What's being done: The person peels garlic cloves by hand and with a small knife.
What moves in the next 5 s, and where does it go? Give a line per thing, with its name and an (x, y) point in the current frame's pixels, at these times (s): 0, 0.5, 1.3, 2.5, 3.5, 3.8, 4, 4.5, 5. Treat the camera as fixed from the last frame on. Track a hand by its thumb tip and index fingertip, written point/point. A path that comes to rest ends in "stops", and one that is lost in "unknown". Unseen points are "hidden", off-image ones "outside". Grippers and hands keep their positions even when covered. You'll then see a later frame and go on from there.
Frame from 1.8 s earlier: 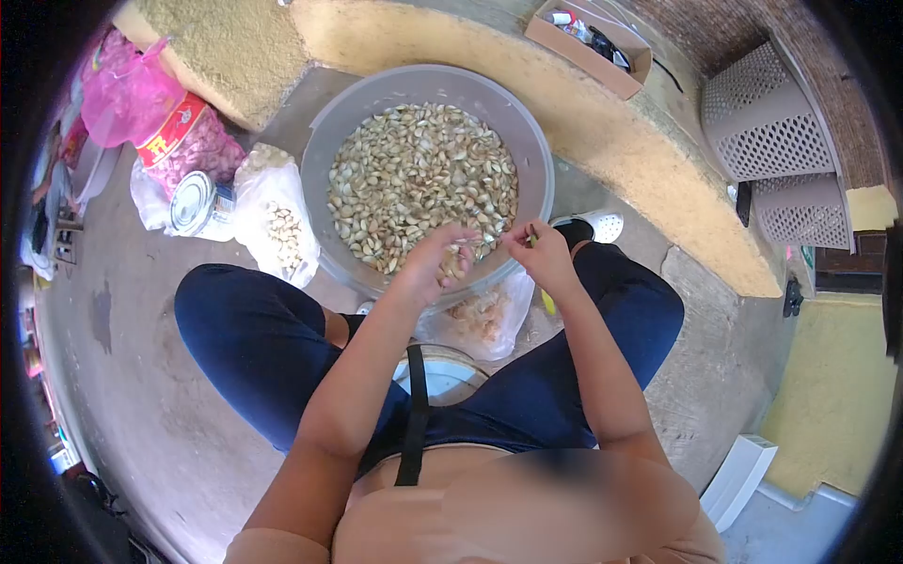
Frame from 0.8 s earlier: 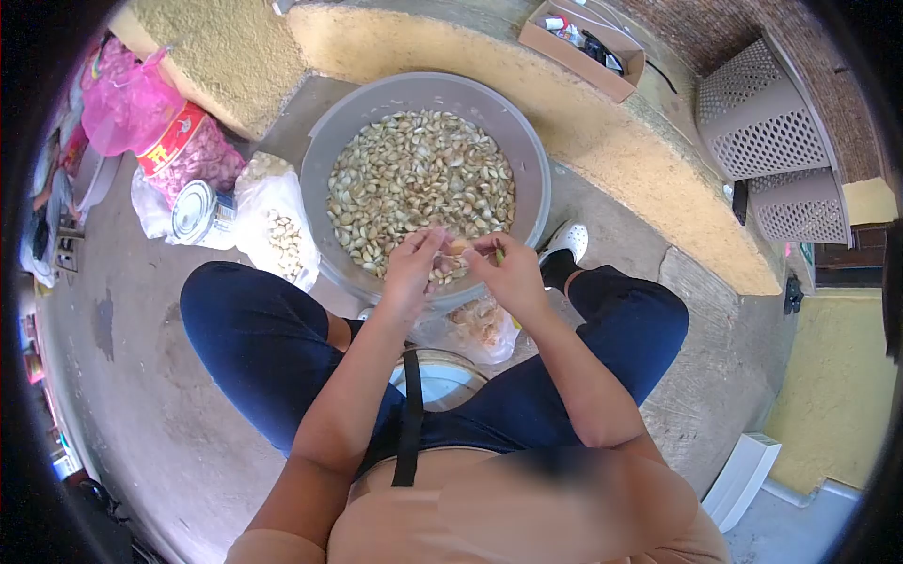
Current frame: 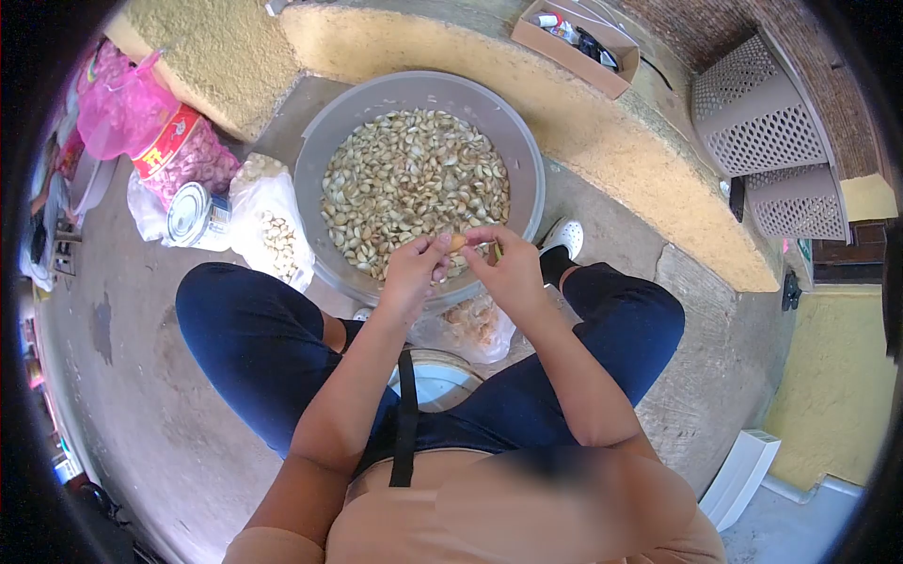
small knife with yellow-green handle: (498, 254) (507, 286) (505, 287) (513, 314) (496, 290) (494, 290) (494, 291) (508, 297) (494, 293)
right hand: (467, 251)/(471, 236) (471, 253)/(476, 251) (467, 243)/(471, 243) (459, 249)/(464, 250) (462, 256)/(467, 262) (462, 251)/(468, 258) (465, 250)/(467, 259) (458, 258)/(466, 270) (465, 246)/(468, 262)

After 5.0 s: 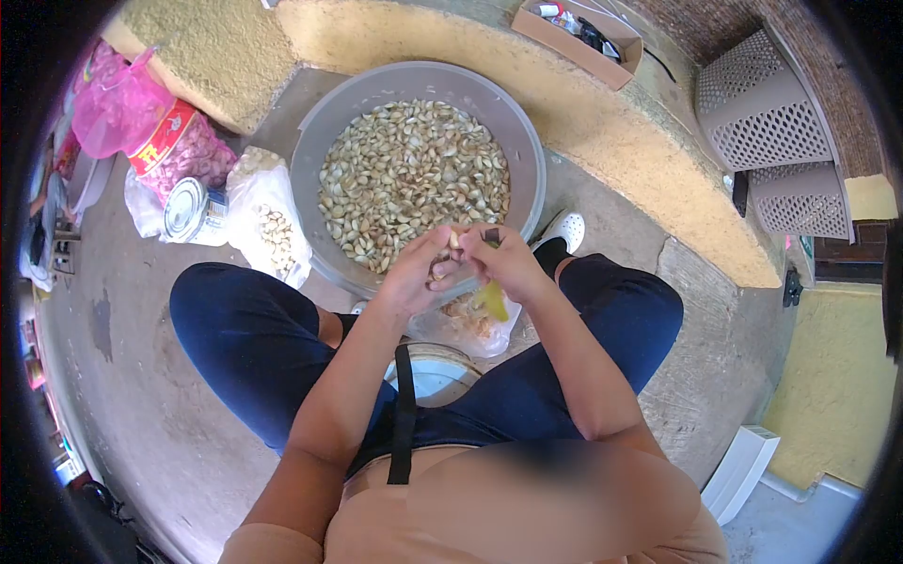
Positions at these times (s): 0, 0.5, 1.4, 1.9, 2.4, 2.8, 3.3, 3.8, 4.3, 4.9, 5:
small knife with yellow-green handle: (492, 289) (491, 288) (488, 249) (495, 285) (492, 251) (508, 293) (511, 295) (504, 286) (559, 297) (494, 293) (463, 257)
garlic clove: (454, 240) (452, 238) (449, 239) (451, 243) (448, 245) (454, 250) (453, 239) (429, 224) (408, 217) (433, 250) (437, 252)
left hand: (444, 227)/(459, 237) (451, 237)/(461, 238) (461, 246)/(457, 238) (462, 248)/(461, 244) (457, 250)/(461, 249) (460, 259)/(462, 255) (451, 240)/(447, 256) (420, 225)/(436, 221) (394, 211)/(412, 214) (434, 243)/(433, 262) (438, 250)/(436, 267)
right hand: (463, 241)/(466, 257) (464, 234)/(465, 249) (465, 241)/(468, 234) (466, 238)/(466, 235) (468, 245)/(470, 238) (472, 236)/(472, 232) (473, 235)/(475, 229) (481, 229)/(479, 230) (483, 306)/(489, 298) (447, 259)/(440, 241) (443, 266)/(435, 240)

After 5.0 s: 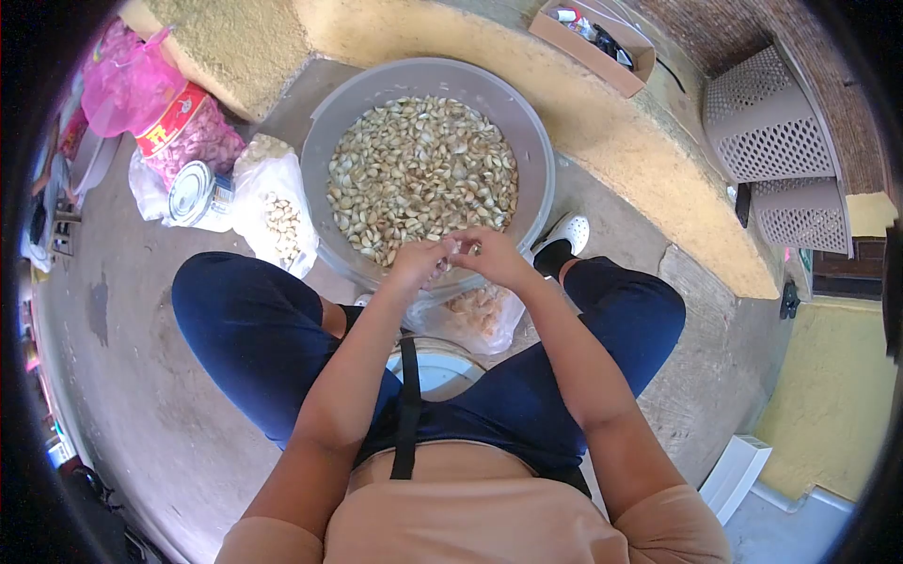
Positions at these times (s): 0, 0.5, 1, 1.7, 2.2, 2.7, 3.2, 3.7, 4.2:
small knife with yellow-green handle: (476, 251) (461, 250) (445, 249) (497, 266) (538, 279) (542, 280) (515, 266) (478, 223) (478, 221)
garlic clove: hidden hidden hidden hidden (445, 225) (455, 227) (460, 224) (464, 219) (465, 218)
left hand: (450, 243)/(448, 260) (446, 274)/(443, 292) (441, 263)/(451, 280) (440, 223)/(461, 240) (442, 218)/(452, 234) (447, 225)/(456, 228) (451, 217)/(462, 223) (453, 214)/(464, 216) (453, 211)/(463, 210)
right hand: (456, 260)/(448, 233) (466, 259)/(470, 252) (372, 199)/(375, 187) (453, 262)/(448, 242) (474, 237)/(474, 229) (487, 236)/(489, 225) (467, 239)/(473, 230) (467, 234)/(470, 229) (465, 229)/(481, 229)

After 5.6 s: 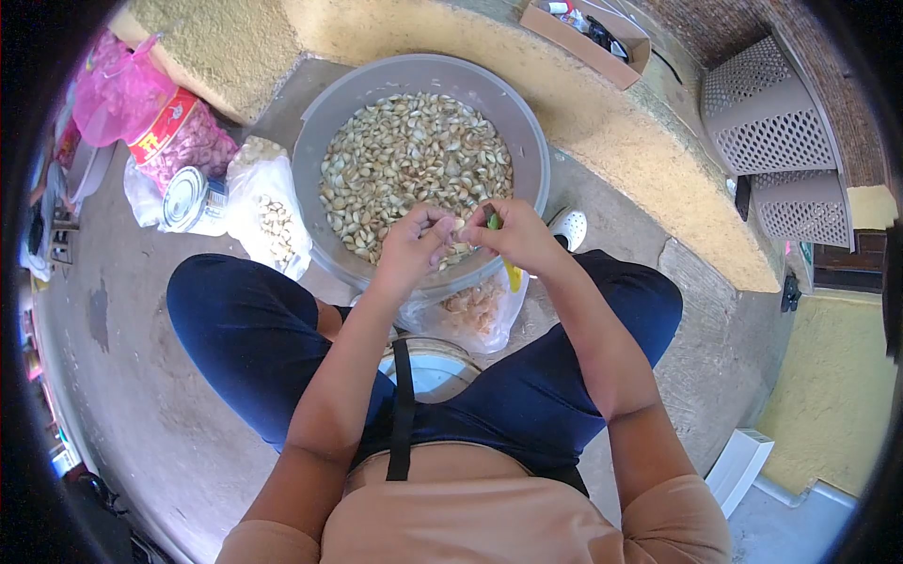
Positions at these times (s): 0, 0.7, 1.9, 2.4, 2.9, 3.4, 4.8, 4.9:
small knife with yellow-green handle: (506, 262) (506, 263) (552, 279) (551, 277) (511, 287) (530, 271) (513, 268) (513, 266)
garlic clove: (457, 226) (455, 219) (370, 193) hidden hidden hidden hidden hidden
garlic clove: hidden hidden hidden hidden (353, 181) (465, 222) (478, 200) (483, 194)
left hand: (448, 223)/(449, 225) (441, 214)/(452, 221) (368, 190)/(379, 190) (244, 200)/(233, 202) (346, 182)/(353, 165) (456, 227)/(469, 208) (465, 220)/(474, 208) (466, 222)/(470, 211)
right hand: (463, 237)/(473, 231) (464, 235)/(470, 232) (491, 298)/(483, 293) (484, 295)/(487, 283) (449, 241)/(468, 251) (473, 234)/(477, 213) (490, 204)/(481, 200) (499, 198)/(482, 197)

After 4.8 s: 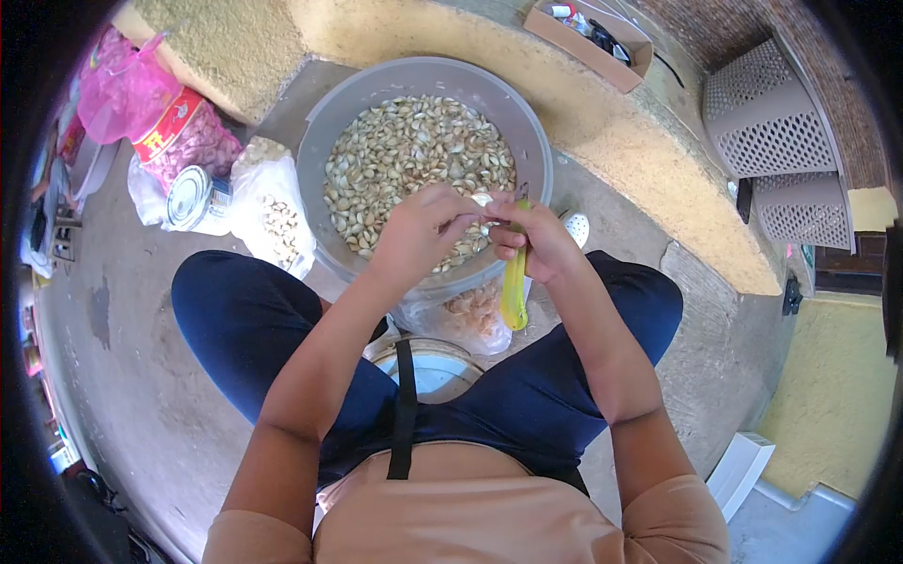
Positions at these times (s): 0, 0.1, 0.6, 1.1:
small knife with yellow-green handle: (516, 268) (517, 265) (521, 262) (463, 273)
left hand: (470, 219)/(479, 208) (471, 221)/(475, 211) (490, 302)/(500, 294) (474, 318)/(492, 308)
right hand: (495, 204)/(485, 200) (503, 199)/(486, 197) (509, 200)/(486, 201) (414, 234)/(420, 222)

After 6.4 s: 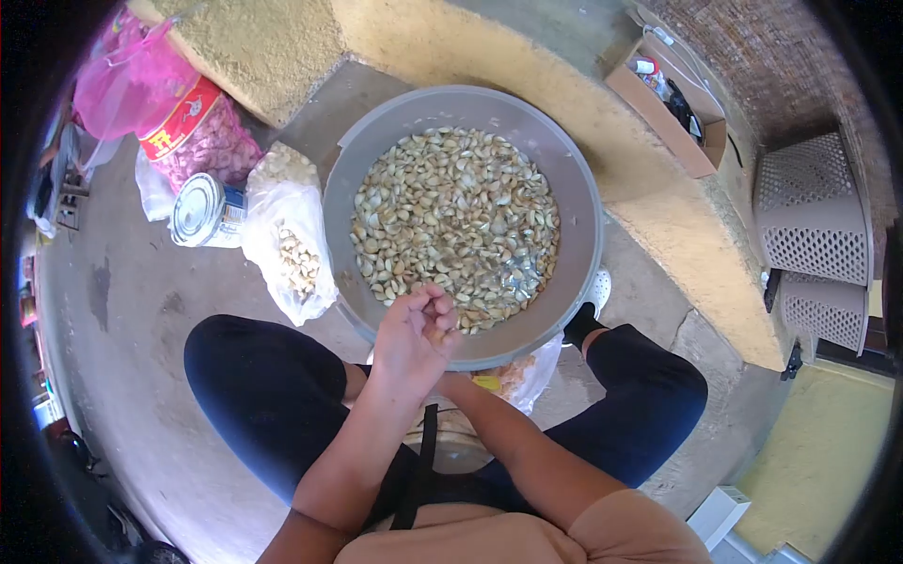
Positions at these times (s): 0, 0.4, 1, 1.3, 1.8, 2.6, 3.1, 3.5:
small knife with yellow-green handle: hidden (491, 383) (477, 411) (464, 438) (535, 465) (541, 477) (549, 442) (552, 471)
garlic clove: hidden (446, 351) (402, 406) (408, 403) (497, 446) (514, 455) (517, 430) (525, 436)
left hand: (425, 295)/(434, 296) (443, 349)/(433, 323) (376, 404)/(374, 398) (387, 415)/(390, 410) (488, 447)/(483, 432) (504, 463)/(505, 446) (511, 436)/(510, 412) (524, 445)/(527, 425)

